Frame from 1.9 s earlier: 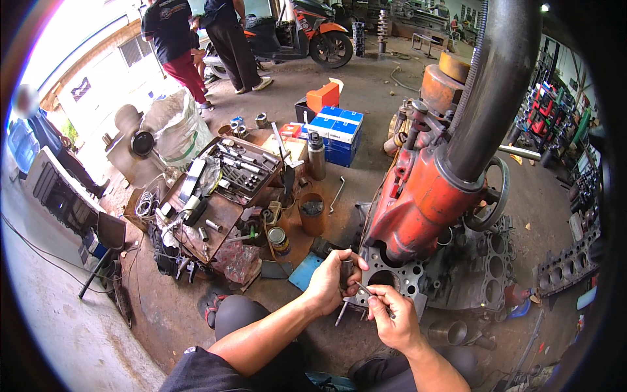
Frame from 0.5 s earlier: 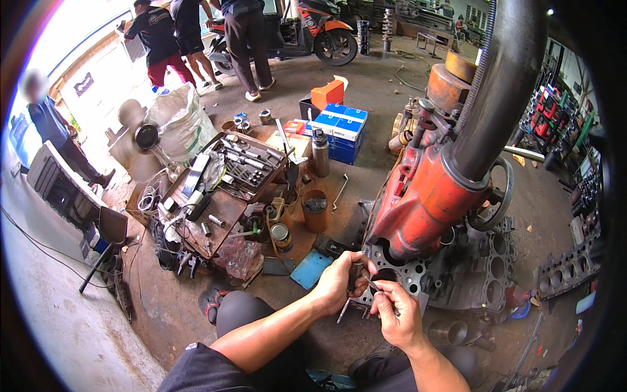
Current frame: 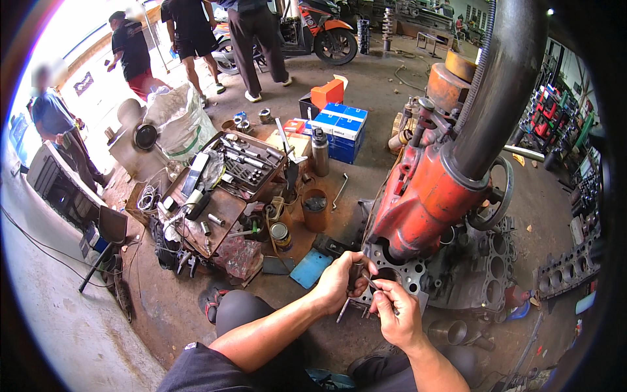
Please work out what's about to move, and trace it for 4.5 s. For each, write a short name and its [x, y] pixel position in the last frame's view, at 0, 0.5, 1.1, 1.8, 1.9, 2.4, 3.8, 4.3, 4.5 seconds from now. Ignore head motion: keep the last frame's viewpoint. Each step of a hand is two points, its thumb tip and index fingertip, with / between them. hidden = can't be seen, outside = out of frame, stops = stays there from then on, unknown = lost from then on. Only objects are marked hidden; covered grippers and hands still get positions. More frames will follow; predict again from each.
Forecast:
thin metal hex key: [371, 282] [372, 283] [374, 282] [375, 279] [384, 280] [415, 265] [477, 391] [499, 364] [449, 335]
right hand: [377, 294]/[375, 285] [376, 295]/[375, 285] [380, 292]/[378, 285] [381, 292]/[379, 285] [387, 289]/[382, 283] [421, 285]/[407, 278] outside [489, 377]/[469, 382] [484, 317]/[461, 300]

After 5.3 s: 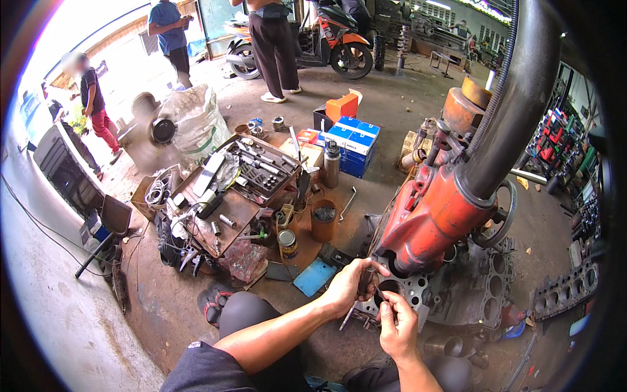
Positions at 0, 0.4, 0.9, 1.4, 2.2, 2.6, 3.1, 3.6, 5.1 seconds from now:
thin metal hex key: [380, 294] [382, 294] [382, 296] [385, 299] [374, 307] [373, 310] [375, 316] [376, 318] [370, 311]
small cylindrical metal cutter holder: [365, 280] [366, 282] [370, 286] [366, 291] [368, 302] hidden hidden hidden hidden
left hand: [367, 259]/[385, 274] [367, 264]/[387, 275] [371, 269]/[391, 281] [370, 273]/[386, 288] [369, 286]/[369, 299] [373, 290]/[364, 301] [377, 298]/[366, 305] [377, 300]/[365, 306] [372, 286]/[375, 303]
right hand: [384, 304]/[383, 296] [385, 304]/[384, 298] [385, 304]/[386, 300] [385, 305]/[387, 297] [379, 318]/[379, 309] [376, 317]/[370, 315] [379, 322]/[375, 319] [382, 322]/[375, 322] [378, 323]/[378, 316]

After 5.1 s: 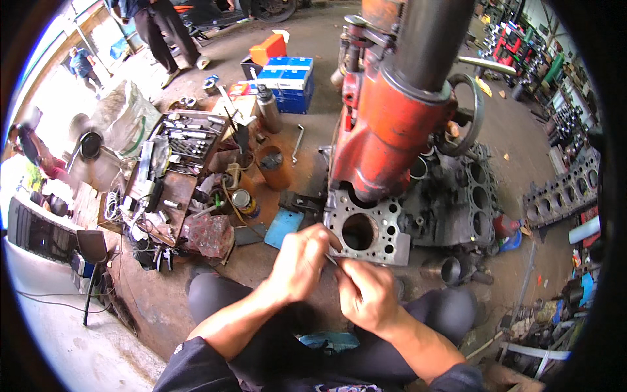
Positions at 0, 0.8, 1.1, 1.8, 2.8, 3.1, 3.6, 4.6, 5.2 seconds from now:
small cylindrical metal cutter holder: hidden hidden hidden [310, 255] [299, 347] [302, 346] [305, 347] [304, 348] [310, 348]
left hand: [323, 231]/[337, 248] [343, 265]/[340, 266] [338, 254]/[343, 261] [302, 229]/[329, 240] [311, 336]/[310, 351] [313, 336]/[310, 347] [315, 337]/[312, 347] [316, 338]/[311, 349] [323, 339]/[316, 349]
right hand: [346, 273]/[342, 264] [360, 279]/[349, 277] [361, 271]/[350, 273] [341, 261]/[342, 248] [318, 358]/[318, 364] [319, 351]/[321, 359] [321, 351]/[326, 359] [321, 352]/[326, 358] [329, 351]/[328, 356]

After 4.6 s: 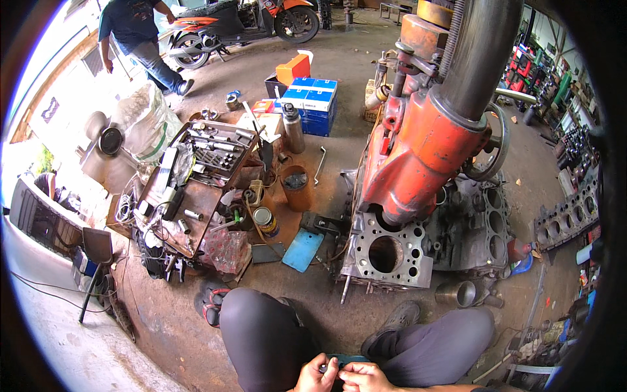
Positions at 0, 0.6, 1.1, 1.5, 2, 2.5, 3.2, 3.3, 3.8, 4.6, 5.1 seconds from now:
thin metal hex key: hidden hidden [352, 366] [350, 365] [357, 370] [348, 371] hidden hidden hidden hidden [513, 302]
small cylindrical metal cutter holder: [323, 368] [330, 369] [331, 367] [333, 366] [329, 365] [332, 368] [332, 372] [331, 372] [333, 371] [336, 369] [186, 207]
left hand: [336, 359]/[330, 370] [344, 359]/[335, 370] [324, 352]/[341, 362] [331, 353]/[345, 357] [322, 347]/[349, 357] [328, 348]/[352, 362] [343, 366]/[337, 375] [342, 366]/[337, 376] [342, 366]/[338, 376] [349, 364]/[341, 372] [211, 205]/[193, 216]
right hand: [342, 372]/[347, 378] [348, 372]/[348, 376] [358, 368]/[356, 369] [356, 371]/[353, 369] [359, 373]/[360, 368] [349, 376]/[350, 371] [348, 378]/[348, 381] [348, 378]/[347, 381] [348, 375]/[348, 379] [355, 372]/[354, 373] [493, 316]/[497, 302]

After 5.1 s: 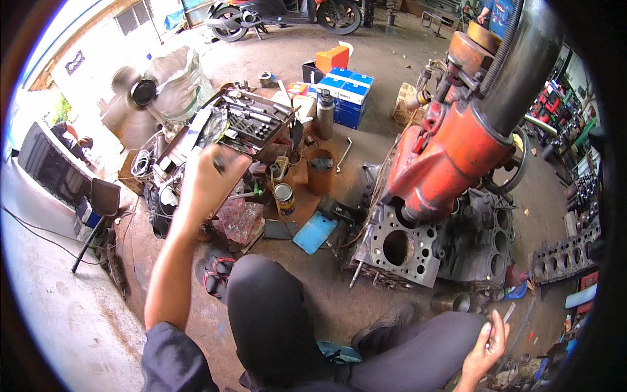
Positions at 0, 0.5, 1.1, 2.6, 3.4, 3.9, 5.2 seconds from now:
thin metal hex key: [507, 315] [485, 342] [480, 333] hidden hidden hidden hidden
small cylindrical metal cutter holder: [219, 166] hidden hidden [356, 234] [376, 215] [388, 226] [397, 225]
micrometer setting gauge: hidden hidden hidden [378, 244] [383, 242] [382, 252] [387, 259]
left hand: [246, 167]/[225, 176] [241, 116]/[226, 116] [233, 114]/[228, 114] [368, 245]/[361, 235] [381, 225]/[377, 216] [392, 235]/[384, 224] [394, 238]/[386, 220]
right hand: [488, 324]/[493, 312] [463, 344]/[475, 336] [456, 339]/[471, 332] [356, 265]/[358, 270] [359, 262]/[363, 262] [359, 263]/[362, 265] [362, 272]/[364, 273]

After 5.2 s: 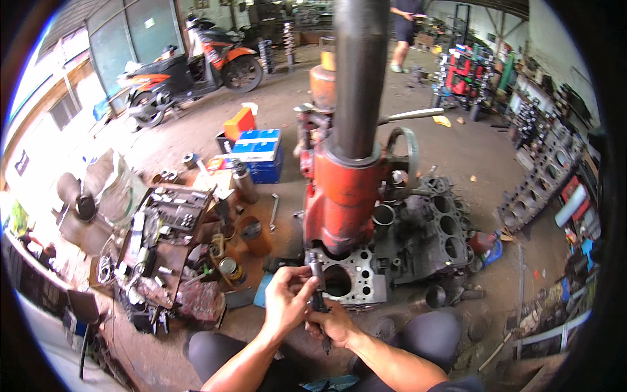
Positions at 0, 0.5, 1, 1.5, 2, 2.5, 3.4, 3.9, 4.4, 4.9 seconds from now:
thin metal hex key: hidden hidden [304, 310] [311, 345] [308, 349] [308, 350] [326, 286] [335, 307] [329, 309] [323, 291]
small cylindrical metal cutter holder: [315, 267] [271, 257] [246, 249] [249, 250] [246, 250] [245, 251] [254, 257] [311, 279] [314, 285] [303, 268]
micrometer setting gauge: [319, 297] [287, 295] [272, 290] [275, 293] [273, 296] [272, 296] [266, 289] [302, 284] [305, 287] [305, 291]
left hand: [316, 279]/[305, 266] [256, 257]/[277, 241] [230, 248]/[254, 229] [230, 246]/[259, 227] [225, 248]/[255, 228] [226, 248]/[255, 228] [238, 257]/[263, 233] [309, 290]/[311, 255] [315, 298]/[312, 260] [304, 275]/[297, 251]
right hand: [303, 315]/[307, 315] [299, 316]/[301, 323] [303, 322]/[297, 329] [312, 318]/[294, 337] [310, 322]/[292, 342] [309, 325]/[292, 346] [331, 296]/[322, 286] [332, 306]/[324, 310] [327, 314]/[322, 311] [329, 299]/[327, 293]

